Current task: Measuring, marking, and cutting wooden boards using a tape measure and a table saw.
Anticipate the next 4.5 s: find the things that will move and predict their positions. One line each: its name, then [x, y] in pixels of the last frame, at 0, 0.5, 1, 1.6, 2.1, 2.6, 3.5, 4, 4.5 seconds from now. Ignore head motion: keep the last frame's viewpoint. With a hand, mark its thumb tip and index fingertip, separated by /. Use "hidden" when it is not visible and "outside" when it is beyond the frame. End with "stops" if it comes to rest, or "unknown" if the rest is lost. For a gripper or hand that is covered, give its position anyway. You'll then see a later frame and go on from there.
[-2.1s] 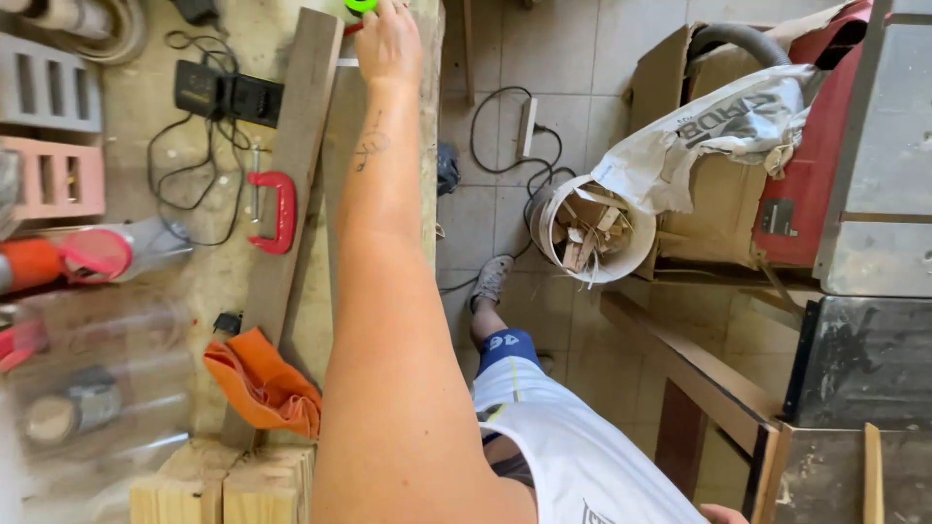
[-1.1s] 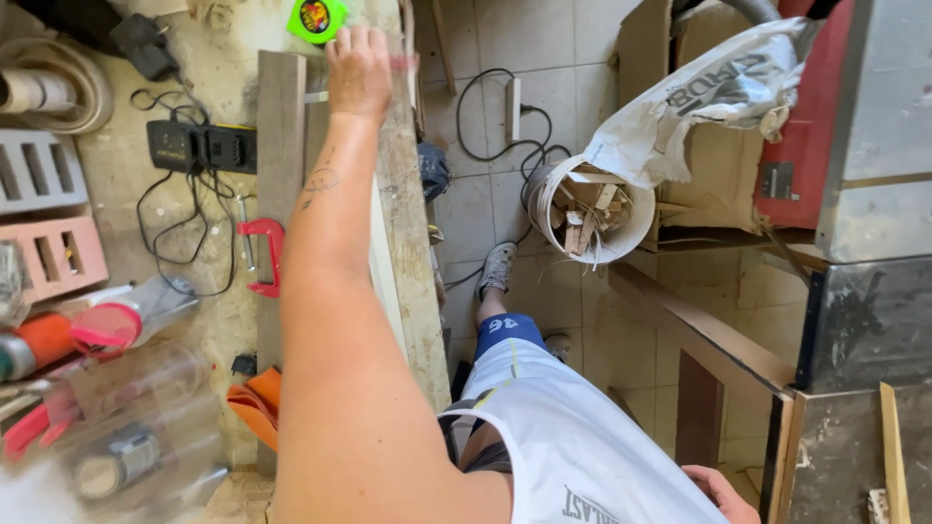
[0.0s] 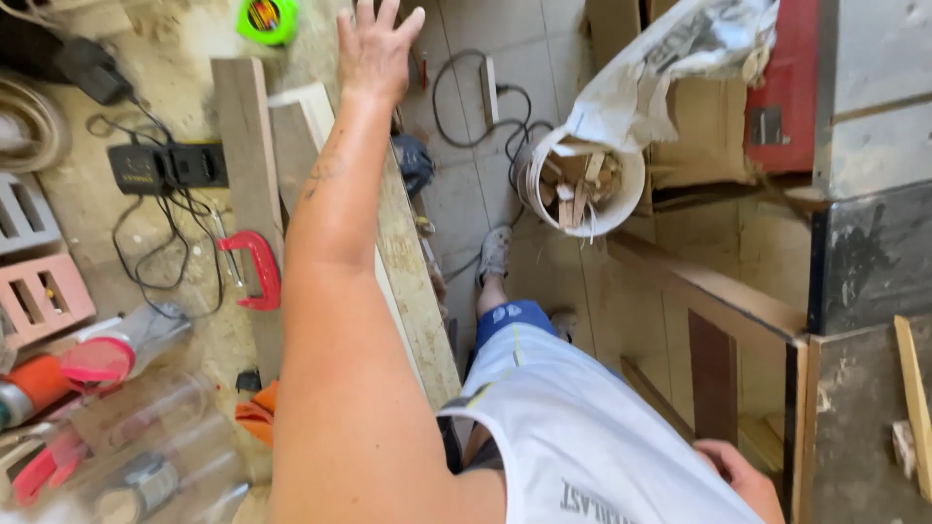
green tape measure: [266, 17] [266, 17] [266, 17] [266, 17] [266, 17] [266, 17] [705, 325] outside outside
red pencil: [424, 70] [424, 70] [424, 70] hidden hidden [566, 160] [637, 291] [634, 447] outside
left hand: [377, 52]/[410, 16] [511, 191]/[483, 158] [458, 150]/[455, 147] [449, 111]/[448, 99] [510, 140]/[504, 132] [469, 59]/[473, 58] [701, 350]/[691, 307] outside outside
right hand: [699, 455]/[691, 446] [675, 370]/[673, 376] [492, 246]/[477, 234] [526, 190]/[516, 166] [526, 188]/[532, 159] [562, 146]/[570, 157] [736, 338]/[720, 357] outside outside

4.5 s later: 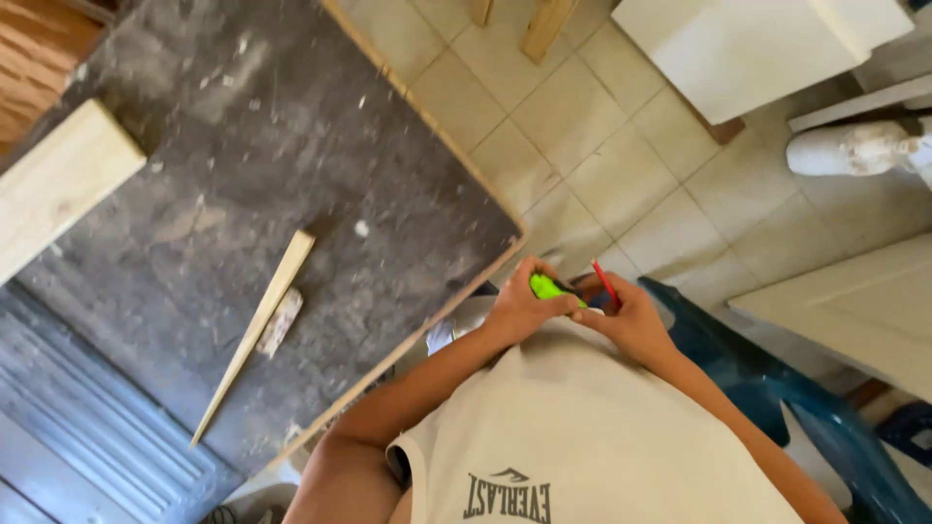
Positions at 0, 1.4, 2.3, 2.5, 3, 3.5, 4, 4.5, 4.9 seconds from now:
green tape measure: [548, 287] outside outside outside outside outside outside outside outside
red pencil: [606, 284] outside outside outside [265, 86] [314, 108] [327, 138] [318, 107] [317, 108]
left hand: [582, 297]/[553, 274] outside outside outside [71, 14]/[81, 15] [104, 82]/[116, 77] [171, 142]/[183, 132] stops
right hand: [573, 311]/[579, 285] outside outside outside outside outside outside outside outside

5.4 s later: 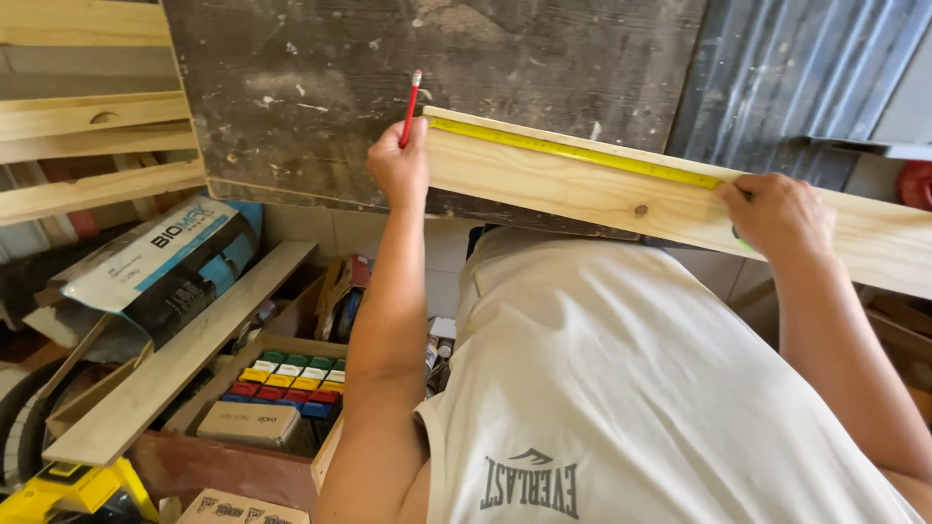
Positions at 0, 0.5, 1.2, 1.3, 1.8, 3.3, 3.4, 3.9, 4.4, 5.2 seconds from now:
green tape measure: [743, 207] [746, 216] [752, 225] [751, 229] [749, 227] [739, 224] [740, 224] [739, 225] [713, 261] [347, 89]
red pencil: [409, 112] [392, 92] [382, 135] [403, 148] [407, 145] [563, 147] [564, 147] [564, 148] [385, 127] [321, 74]
long pine board: [714, 207] [714, 207] [714, 207] [714, 207] [714, 207] [714, 207] [714, 207] [714, 207] [714, 207] [750, 224]
left hand: [422, 120]/[424, 139] [404, 107]/[414, 126] [401, 116]/[404, 104] [423, 129]/[424, 116] [425, 124]/[425, 117] [580, 150]/[584, 148] [580, 149]/[584, 147] [580, 148]/[584, 146] [409, 112]/[432, 123] [342, 65]/[332, 80]
right hand: [725, 186]/[728, 207] [726, 186]/[736, 220] [727, 186]/[733, 202] [726, 185]/[732, 201] [732, 191]/[737, 222] [726, 189]/[723, 200] [726, 189]/[722, 202] [725, 189]/[721, 204] [672, 226]/[670, 234] [648, 232]/[705, 164]

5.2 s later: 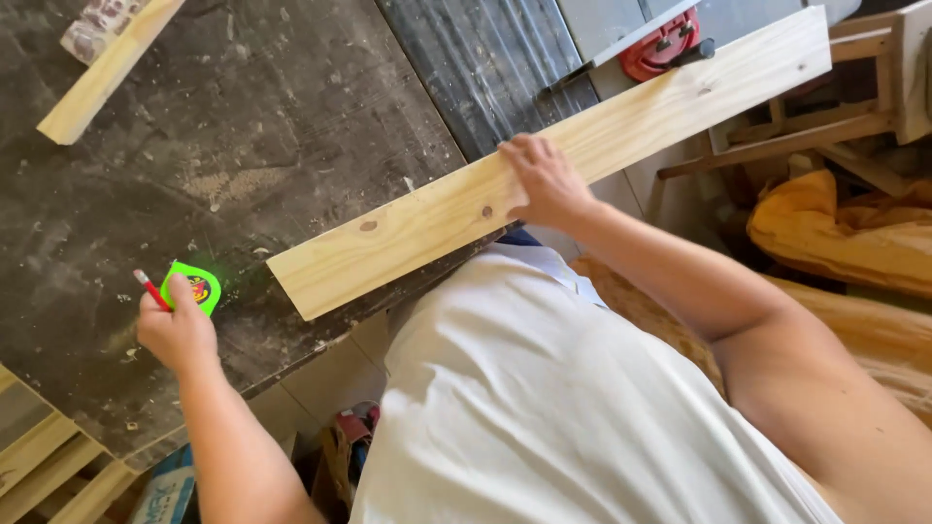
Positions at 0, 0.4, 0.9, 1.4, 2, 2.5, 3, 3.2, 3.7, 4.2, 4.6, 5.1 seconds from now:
green tape measure: [192, 288] [169, 286] [169, 286] [169, 286] hidden hidden hidden hidden hidden hidden hidden hidden
long pine board: [568, 157] [578, 155] [739, 146] outside outside outside outside outside outside outside outside outside
red miter gauge with metal fence: [660, 44] [660, 44] [660, 44] [660, 44] [694, 75] [739, 50] [701, 70] stops
left hand: [173, 273]/[177, 290] [304, 288]/[228, 242] [464, 255]/[441, 173] [698, 107]/[707, 51] [711, 107]/[710, 98] [749, 80]/[734, 27] [712, 79]/[677, 24] [689, 86]/[674, 28] [685, 73]/outside [687, 73]/outside stops
right hand: [504, 216]/[497, 143] [568, 195]/[527, 131] [758, 172]/[752, 95] [929, 18]/outside outside outside outside outside outside outside outside outside

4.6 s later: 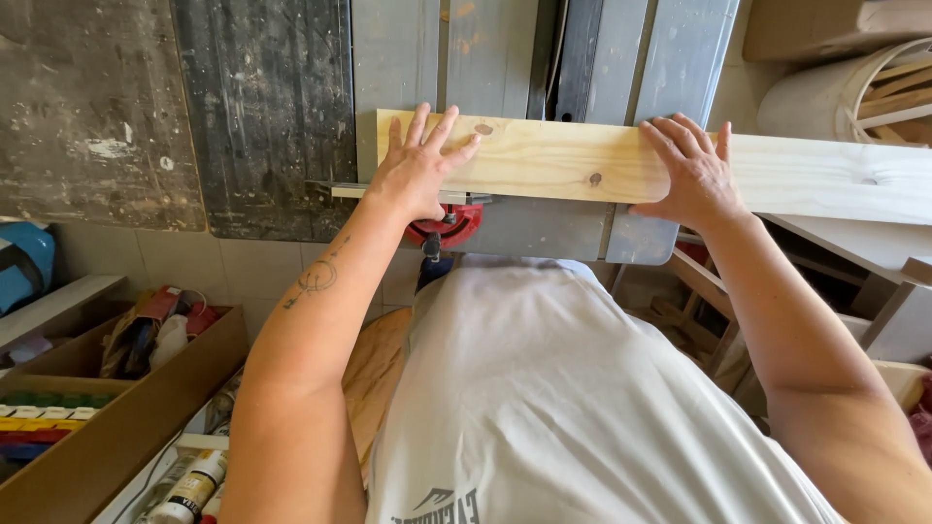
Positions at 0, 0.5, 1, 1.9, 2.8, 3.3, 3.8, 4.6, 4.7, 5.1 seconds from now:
long pine board: [670, 164] [670, 167] [674, 162] [676, 142] [680, 130] [680, 120] [682, 108] [682, 93] [684, 90] [684, 83]
red miter gauge with metal fence: [443, 220] [442, 220] [443, 213] [442, 196] [444, 188] [444, 178] [444, 169] [446, 157] [446, 155] [446, 149]
left hand: [432, 215]/[474, 145] [432, 215]/[479, 149] [433, 202]/[485, 137] [436, 186]/[487, 118] [437, 177]/[488, 107] [439, 169]/[488, 96] [438, 158]/[489, 84] [439, 145]/[491, 71] [440, 144]/[492, 68] [441, 140]/[493, 60]
right hand: [637, 213]/[641, 126] [641, 207]/[645, 127] [637, 203]/[647, 119] [641, 188]/[653, 100] [642, 179]/[653, 88] [644, 170]/[657, 76] [647, 161]/[654, 65] [651, 148]/[639, 61] [652, 146]/[639, 57] [655, 140]/[641, 51]

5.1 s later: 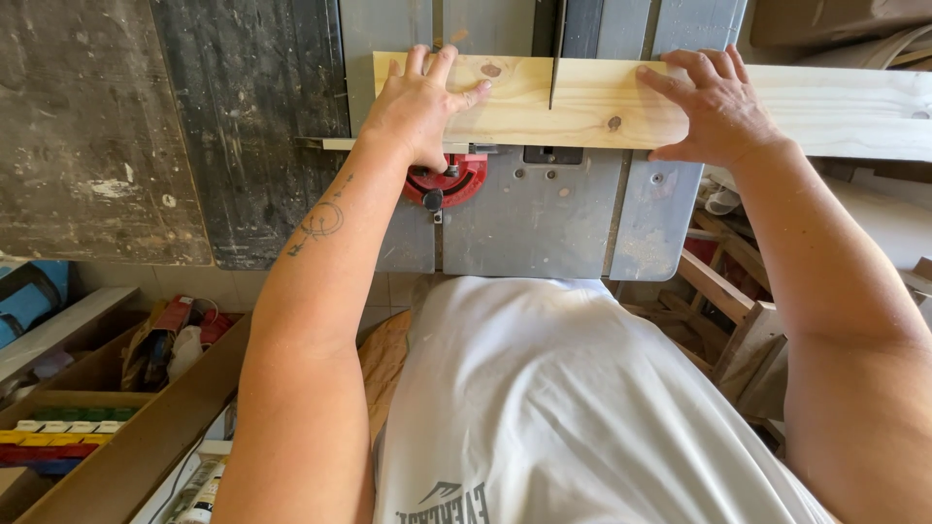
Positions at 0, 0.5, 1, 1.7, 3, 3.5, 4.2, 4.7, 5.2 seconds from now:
long pine board: [684, 106] [685, 98] [687, 84] [734, 71] [703, 230] [630, 257] [522, 215] [549, 236] [582, 212]
short pine board piece: hidden hidden hidden [468, 59] [337, 94] [204, 56] stops
red miter gauge with metal fence: [444, 175] [445, 168] [445, 158] [443, 144] [438, 239] stops
left hand: [438, 169]/[488, 87] [438, 162]/[488, 80] [439, 152]/[489, 67] [440, 140]/[488, 49] [334, 147]/[338, 87] [434, 238]/[418, 206] [349, 152]/[344, 144] [313, 123]/[292, 111] [463, 269]/[454, 264]
right hand: [656, 159]/[640, 71] [656, 153]/[641, 64] [659, 141]/[643, 50] [663, 127]/[647, 34] [632, 252]/[635, 189] [565, 270]/[560, 206] [582, 294]/[615, 206] [571, 297]/[609, 221] [608, 266]/[617, 181]

